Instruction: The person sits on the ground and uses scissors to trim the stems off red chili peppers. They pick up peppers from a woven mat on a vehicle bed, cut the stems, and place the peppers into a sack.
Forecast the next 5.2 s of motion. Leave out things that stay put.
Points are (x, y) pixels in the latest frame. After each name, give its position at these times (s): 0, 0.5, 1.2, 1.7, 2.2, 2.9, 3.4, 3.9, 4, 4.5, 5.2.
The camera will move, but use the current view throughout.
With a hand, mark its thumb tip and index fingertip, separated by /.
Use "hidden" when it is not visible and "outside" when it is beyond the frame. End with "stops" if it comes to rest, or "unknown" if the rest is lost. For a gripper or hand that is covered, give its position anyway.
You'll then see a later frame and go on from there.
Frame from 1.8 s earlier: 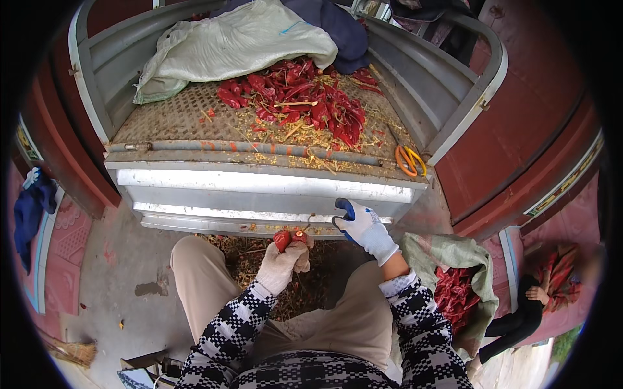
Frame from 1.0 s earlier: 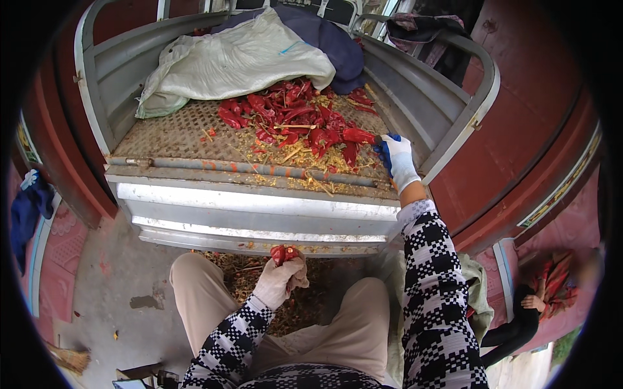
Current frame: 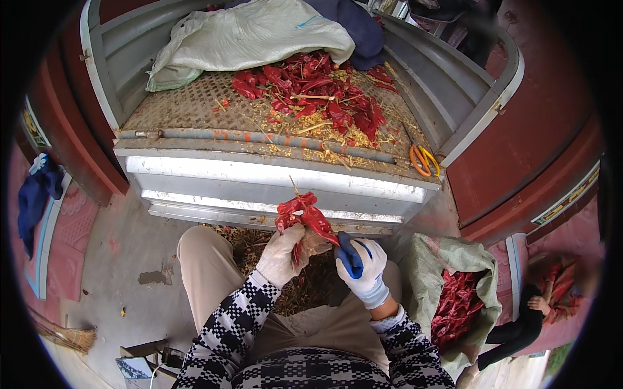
bunch of red chili peppers: (288, 224) (296, 230) (306, 239) (307, 239) (308, 241) (294, 234) (300, 235) (303, 239) (301, 237) (290, 226) (304, 242)
red chili pepper: (319, 225) (316, 243) hidden hidden hidden hidden hidden hidden hidden hidden hidden
red chili pepper: (297, 204) (333, 212) (317, 228) (321, 228) (331, 232) (340, 238) (337, 240) (337, 243) (337, 243) (337, 245) hidden
left hand: (297, 227)/(312, 218) (309, 235)/(315, 226) (323, 252)/(325, 244) (321, 253)/(317, 249) (325, 251)/(320, 252) (311, 244)/(313, 237) (316, 247)/(313, 240) (317, 254)/(318, 242) (315, 249)/(315, 241) (305, 236)/(302, 224) (322, 255)/(314, 239)
right hand: (339, 258)/(347, 242) (338, 246)/(350, 226) (322, 238)/(330, 226) (326, 236)/(317, 227) (340, 226)/(322, 223) (350, 222)/(338, 234) (339, 232)/(338, 222) (318, 257)/(320, 220) (316, 257)/(320, 221) (344, 236)/(336, 232) (342, 226)/(330, 225)

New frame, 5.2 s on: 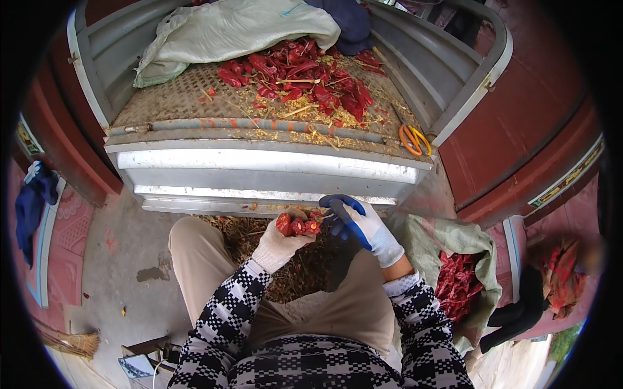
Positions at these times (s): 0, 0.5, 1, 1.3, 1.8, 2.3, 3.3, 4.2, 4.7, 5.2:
orange-handled scissors: (410, 136) (410, 136) (410, 136) (410, 136) (410, 136) (410, 136) (410, 136) (409, 136) (424, 147) (362, 241)
bunch of red chili peppers: (297, 226) (296, 224) (297, 230) (294, 228) (291, 226) (288, 226) (288, 230) (286, 217) stops
left hand: (315, 238)/(307, 222) (316, 242)/(312, 221) (320, 247)/(318, 224) (313, 242)/(312, 225) (309, 238)/(307, 219) (307, 237)/(308, 227) (308, 238)/(306, 219) (298, 226)/(297, 232) (294, 230)/(302, 221) (296, 241)/(302, 239)
right hand: (334, 207)/(323, 207) (327, 235)/(322, 214) (323, 236)/(318, 221) (324, 220)/(314, 219) (324, 218)/(316, 211) (316, 227)/(314, 212) (319, 241)/(317, 216) (413, 149)/(425, 137) (423, 165)/(424, 167) (359, 261)/(363, 236)

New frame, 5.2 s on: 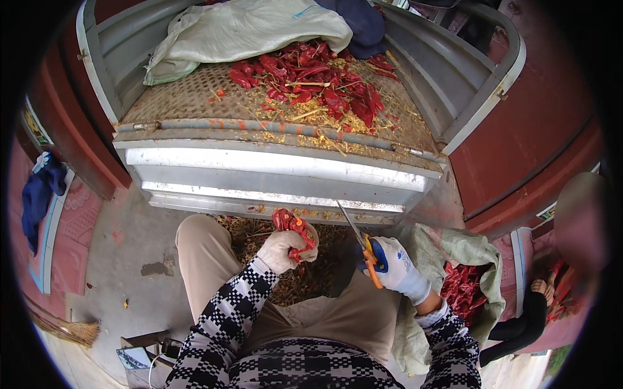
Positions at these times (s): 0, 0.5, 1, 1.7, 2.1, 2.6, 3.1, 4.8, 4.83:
orange-handled scissors: (365, 249) (360, 260) (363, 262) (334, 251) (329, 256) (357, 253) (359, 248) (343, 249) (343, 250)
bunch of red chili peppers: (292, 226) (293, 225) (290, 223) (271, 211) (273, 213) (280, 214) (285, 217) (289, 223) (289, 223)
left hand: (299, 246)/(306, 244) (298, 246)/(308, 234) (301, 240)/(305, 226) (291, 221)/(287, 222) (289, 223)/(280, 230) (294, 229)/(286, 230) (299, 232)/(292, 229) (305, 240)/(303, 244) (305, 241)/(303, 244)
right hand: (362, 268)/(367, 243) (362, 290)/(381, 257) (370, 290)/(390, 263) (335, 273)/(353, 255) (323, 269)/(335, 263) (361, 273)/(372, 254) (367, 271)/(383, 248) (344, 273)/(360, 240) (344, 274)/(359, 240)

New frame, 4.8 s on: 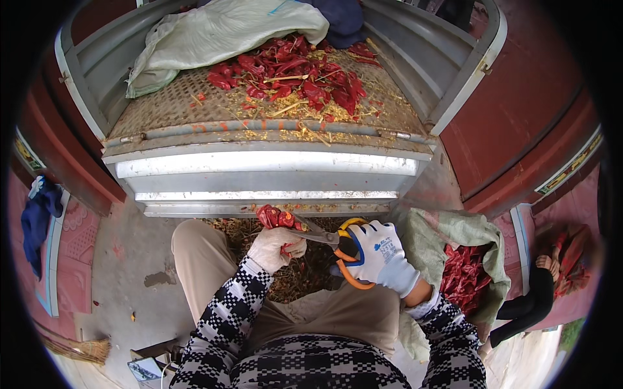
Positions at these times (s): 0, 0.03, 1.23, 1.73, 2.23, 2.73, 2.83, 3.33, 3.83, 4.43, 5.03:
orange-handled scissors: (337, 241) (337, 241) (367, 222) (406, 120) stops
bunch of red chili peppers: (279, 219) (280, 219) (282, 223) (288, 221) (303, 223) (336, 225) (392, 223) hidden hidden hidden hidden
left hand: (298, 235)/(296, 239) (297, 236)/(295, 239) (299, 233)/(295, 237) (303, 234)/(297, 241) (302, 223)/(311, 219) (320, 260)/(320, 226) (316, 260)/(318, 229) (318, 282)/(316, 274) (302, 288)/(304, 284) (317, 289)/(322, 282) (325, 274)/(327, 261)
right hand: (341, 265)/(353, 230) (341, 266)/(353, 230) (367, 233)/(378, 228) (408, 124)/(419, 123) (302, 240)/(322, 191) (336, 229)/(349, 215) (388, 224)/(398, 212) (462, 283)/(475, 277) (306, 272)/(308, 270) (323, 131)/(342, 123) (353, 111)/(360, 109)

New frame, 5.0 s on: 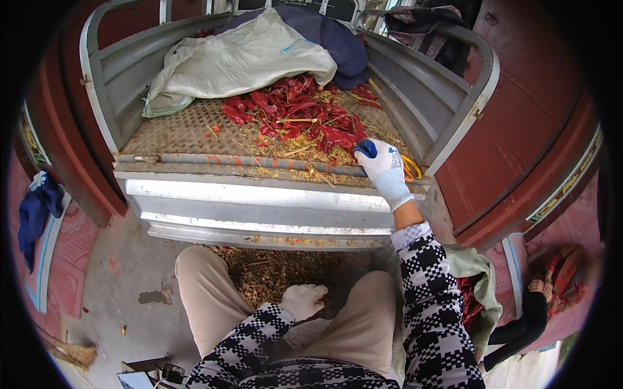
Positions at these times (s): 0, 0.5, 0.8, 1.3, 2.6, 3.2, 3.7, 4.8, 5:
red chili pepper: (351, 147) (333, 275) (314, 278) (319, 280) (302, 254) (310, 253) (291, 240) (293, 250) (293, 249)
red chili pepper: hidden hidden hidden hidden (327, 143) (334, 143) (323, 230) (313, 250) (311, 253)
long dry pepper stem: hidden hidden hidden hidden hidden hidden hidden (311, 231) (319, 221)
left hand: (322, 303)/(324, 291) (325, 289)/(318, 260) (321, 286)/(318, 273) (328, 289)/(328, 277) (318, 263)/(314, 256) (319, 265)/(319, 258) (305, 245)/(310, 242) (308, 256)/(306, 256) (307, 254)/(306, 256)
right hand: (356, 154)/(362, 152) (350, 278)/(354, 270) (329, 283)/(329, 270) (324, 283)/(320, 268) (327, 165)/(340, 148) (329, 133)/(333, 132) (332, 229)/(326, 230) (317, 251)/(310, 246) (318, 244)/(307, 244)

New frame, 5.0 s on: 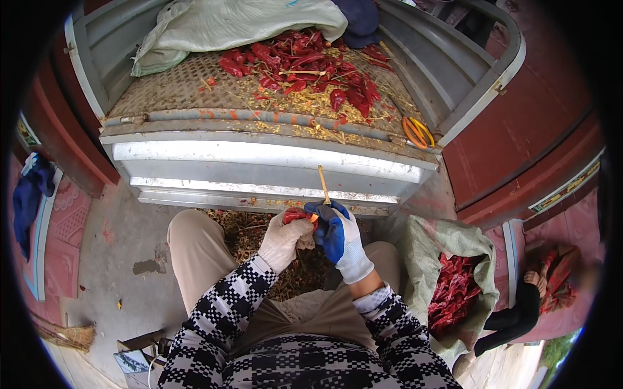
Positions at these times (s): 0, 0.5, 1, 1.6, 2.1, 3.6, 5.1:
red chili pepper: (337, 99) (337, 99) (337, 99) (337, 99) (334, 96) (307, 230) hidden
left hand: (308, 221)/(307, 224) (313, 219)/(307, 202) (308, 216)/(307, 216) (297, 218)/(302, 212) (296, 217)/(298, 207) (306, 221)/(302, 204) (310, 224)/(309, 214)
right hand: (322, 210)/(309, 209) (322, 206)/(313, 204) (316, 206)/(310, 202) (349, 186)/(349, 180) (330, 109)/(342, 94) (313, 214)/(317, 194) (326, 194)/(315, 197)

